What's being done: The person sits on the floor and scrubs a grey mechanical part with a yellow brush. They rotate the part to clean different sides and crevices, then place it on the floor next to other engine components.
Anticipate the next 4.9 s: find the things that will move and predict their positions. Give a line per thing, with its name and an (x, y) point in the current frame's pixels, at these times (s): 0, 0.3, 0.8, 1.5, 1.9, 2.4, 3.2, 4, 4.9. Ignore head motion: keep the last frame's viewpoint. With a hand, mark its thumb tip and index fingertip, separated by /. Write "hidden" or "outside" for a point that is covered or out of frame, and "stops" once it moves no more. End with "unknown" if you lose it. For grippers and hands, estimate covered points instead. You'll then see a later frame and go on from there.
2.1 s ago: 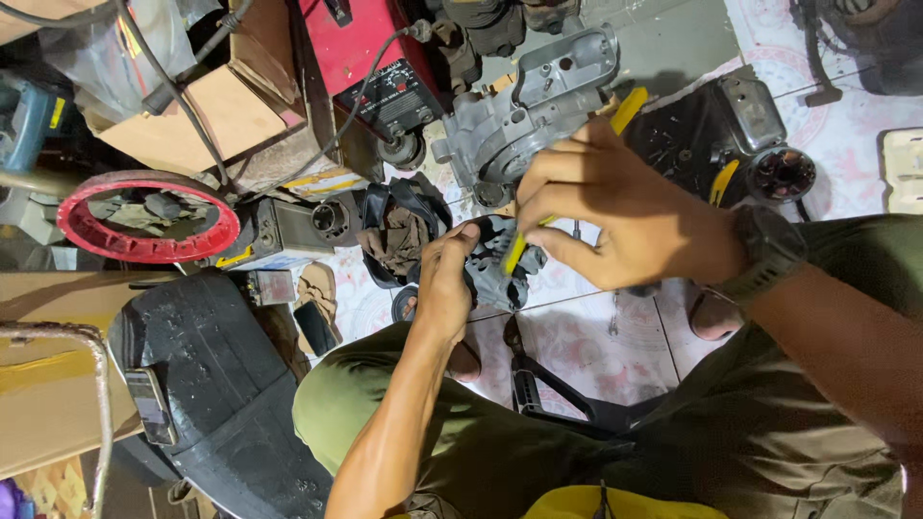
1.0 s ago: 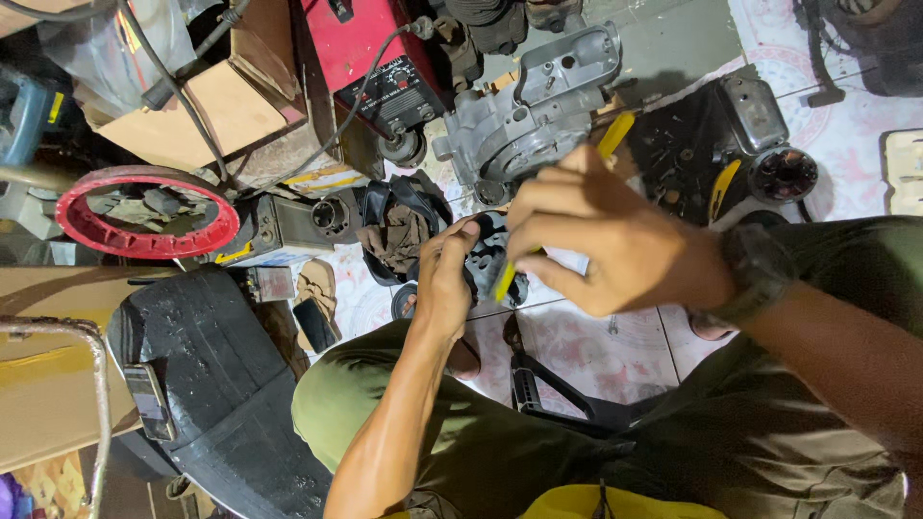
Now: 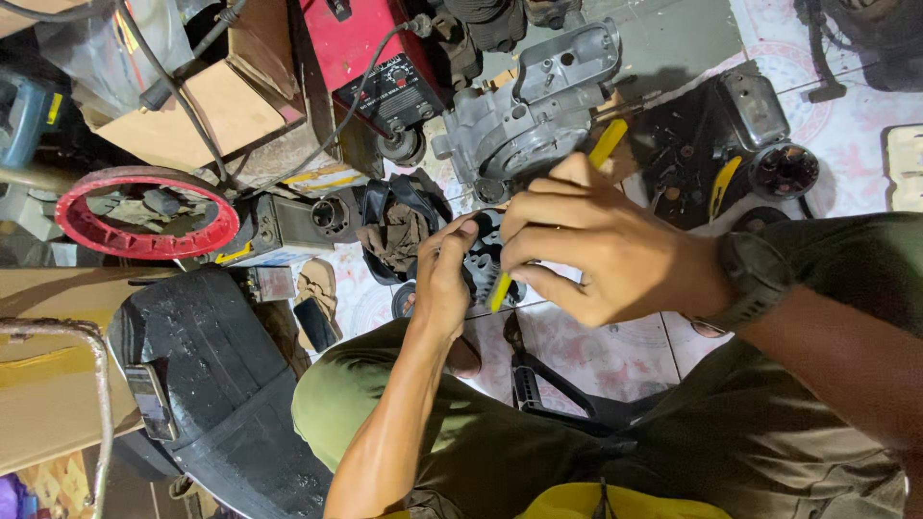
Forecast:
yellow brush: (503, 287) (502, 286) (516, 248) (533, 186) (546, 167) (552, 172) (534, 201) (532, 195) (506, 237)
small grey metal engine part: (483, 259) (484, 259) (491, 260) (496, 258) (478, 230) (479, 218) (469, 222) (463, 237) (461, 242)
left hand: (461, 234)/(479, 239) (464, 234)/(481, 234) (461, 237)/(486, 225) (469, 234)/(493, 209) (454, 228)/(453, 173) (451, 209)/(457, 190) (437, 213)/(446, 184) (408, 202)/(453, 187) (412, 209)/(443, 200)
right hand: (511, 273)/(514, 275) (514, 272)/(519, 267) (525, 234)/(525, 232) (551, 175)/(551, 170) (566, 154)/(562, 150) (573, 169)/(572, 160) (548, 195)/(551, 193) (551, 189)/(556, 180) (522, 228)/(532, 223)

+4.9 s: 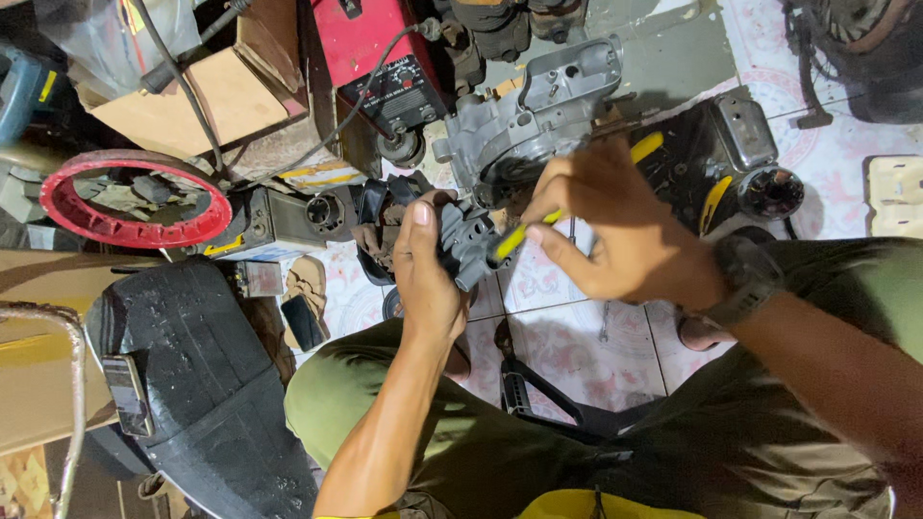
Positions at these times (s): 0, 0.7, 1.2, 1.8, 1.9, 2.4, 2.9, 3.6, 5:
yellow brush: (515, 239) (516, 235) (524, 224) (521, 230) (508, 254) (512, 244) (516, 252) (521, 224) (528, 222)
small grey metal engine part: (467, 242) (467, 244) (471, 245) (471, 245) (467, 246) (467, 244) (459, 243) (448, 235) (485, 246)
left hand: (421, 207)/(451, 200) (420, 211)/(446, 202) (422, 211)/(450, 204) (424, 211)/(450, 206) (424, 211)/(449, 206) (423, 213)/(447, 204) (404, 214)/(435, 200) (380, 204)/(432, 198) (465, 213)/(509, 216)
right hand: (531, 231)/(541, 226) (528, 228)/(542, 233) (541, 216)/(549, 213) (532, 223)/(550, 220) (524, 245)/(527, 237) (525, 234)/(540, 232) (530, 240)/(541, 242) (541, 216)/(540, 211) (546, 208)/(554, 212)

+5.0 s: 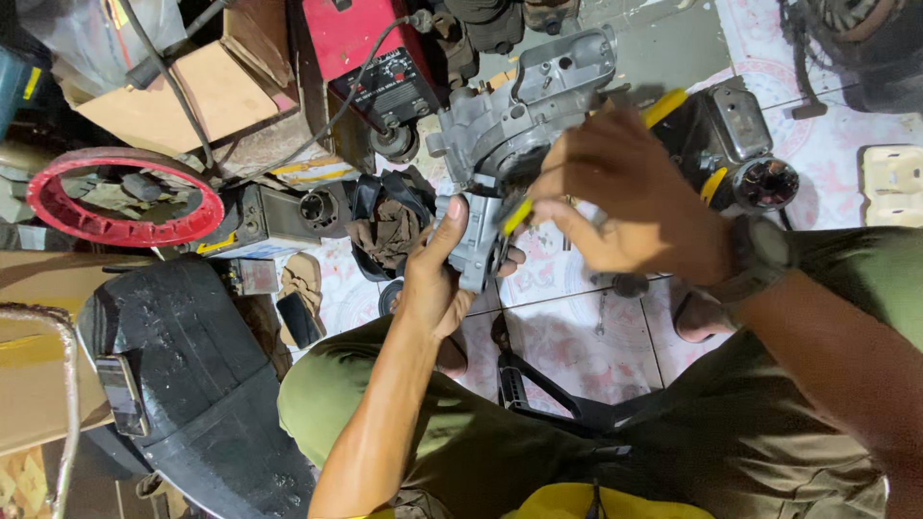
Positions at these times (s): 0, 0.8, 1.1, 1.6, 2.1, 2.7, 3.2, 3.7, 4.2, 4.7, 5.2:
yellow brush: (521, 215) (500, 258) (507, 237) (508, 234) (504, 248) (514, 229) (515, 223) (504, 248) (505, 255) (516, 228) (507, 248)
left hand: (458, 206)/(503, 209) (472, 202)/(503, 220) (474, 202)/(505, 230) (474, 201)/(503, 225) (465, 202)/(492, 223) (460, 201)/(476, 224) (452, 199)/(479, 219) (455, 203)/(474, 189) (464, 205)/(472, 180) (460, 204)/(474, 187) (467, 205)/(482, 199)
right hand: (539, 200)/(547, 204) (517, 237)/(520, 240) (520, 227)/(530, 224) (524, 222)/(534, 219) (520, 234)/(528, 234) (531, 221)/(553, 220) (531, 216)/(549, 212) (525, 237)/(535, 235) (516, 247)/(534, 243) (537, 207)/(545, 212) (525, 234)/(535, 236)

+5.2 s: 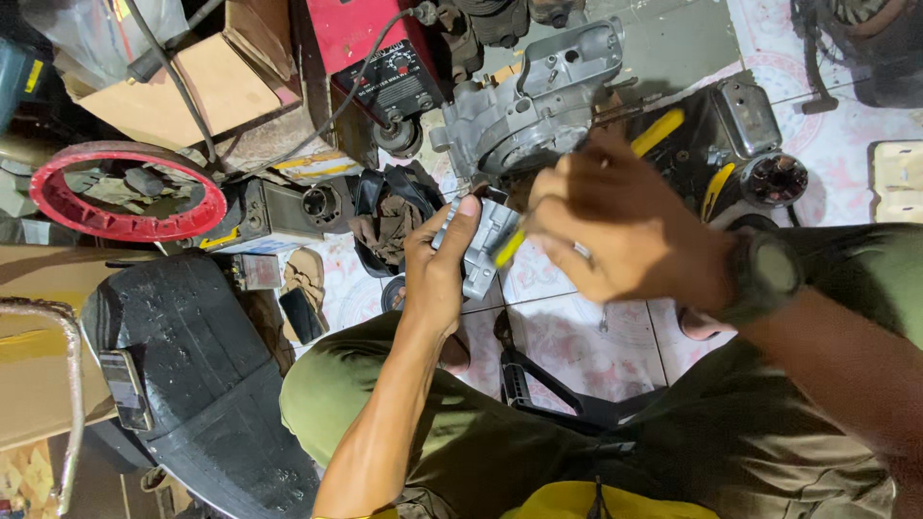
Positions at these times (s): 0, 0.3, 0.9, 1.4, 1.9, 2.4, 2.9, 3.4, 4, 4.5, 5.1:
yellow brush: (512, 247) (511, 235) (508, 226) (503, 237) (516, 203) (512, 208) (505, 226) (510, 216) (503, 243) (504, 245) (499, 260)
left hand: (471, 203)/(486, 197) (466, 200)/(492, 218) (461, 199)/(490, 215) (455, 200)/(491, 212) (456, 198)/(486, 210) (456, 197)/(479, 211) (448, 198)/(440, 202) (449, 202)/(441, 203) (453, 202)/(465, 190) (453, 202)/(459, 188) (467, 214)/(465, 175)
right hand: (530, 233)/(541, 235) (537, 222)/(548, 229) (544, 220)/(543, 234) (531, 230)/(540, 243) (544, 207)/(541, 201) (569, 202)/(552, 224) (545, 219)/(543, 235) (559, 218)/(557, 243) (534, 245)/(535, 253) (536, 254)/(528, 261) (534, 258)/(533, 263)

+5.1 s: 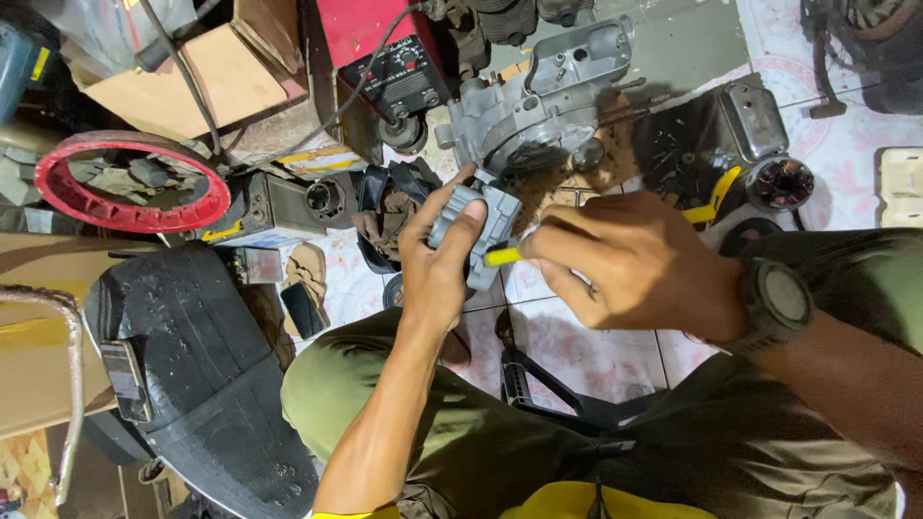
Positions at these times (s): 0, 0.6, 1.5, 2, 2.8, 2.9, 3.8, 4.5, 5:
yellow brush: (506, 255) (506, 252) (513, 256) (507, 277) (508, 268) (498, 294) (499, 289) (499, 284) (517, 259)
left hand: (475, 208)/(473, 169) (451, 197)/(465, 172) (444, 194)/(472, 179) (451, 195)/(476, 183) (447, 192)/(471, 197) (448, 193)/(469, 205) (449, 193)/(470, 189) (448, 194)/(467, 181) (468, 202)/(473, 174)
right hand: (543, 253)/(540, 259) (547, 234)/(546, 256) (535, 249)/(543, 241) (524, 243)/(534, 264) (529, 248)/(534, 258) (517, 264)/(531, 274) (514, 259)/(530, 282) (521, 252)/(535, 276) (542, 253)/(550, 247)

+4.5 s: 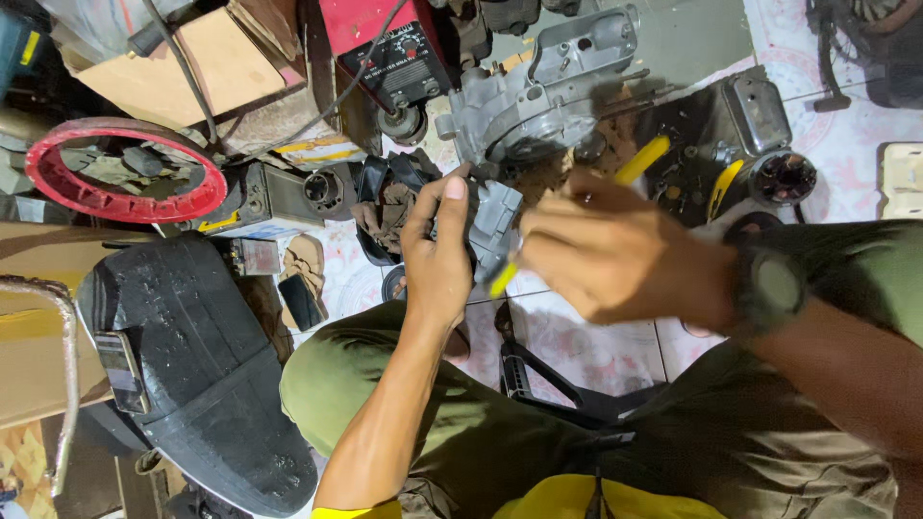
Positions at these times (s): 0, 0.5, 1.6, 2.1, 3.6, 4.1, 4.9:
yellow brush: (505, 278) (523, 252) (517, 259) (508, 281) (542, 187) (507, 223) (506, 231)
small grey metal engine part: (493, 228) (498, 217) (498, 222) (498, 225) (486, 201) stops
left hand: (454, 185)/(472, 172) (474, 194)/(479, 166) (477, 190)/(484, 203) (479, 192)/(482, 203) (466, 200)/(450, 169) (444, 173)/(505, 166) (452, 170)/(495, 164)
right hand: (528, 246)/(542, 270) (549, 247)/(556, 241) (539, 249)/(546, 247) (531, 254)/(529, 267) (538, 201)/(538, 175) (527, 215)/(533, 215) (523, 227)/(530, 223)

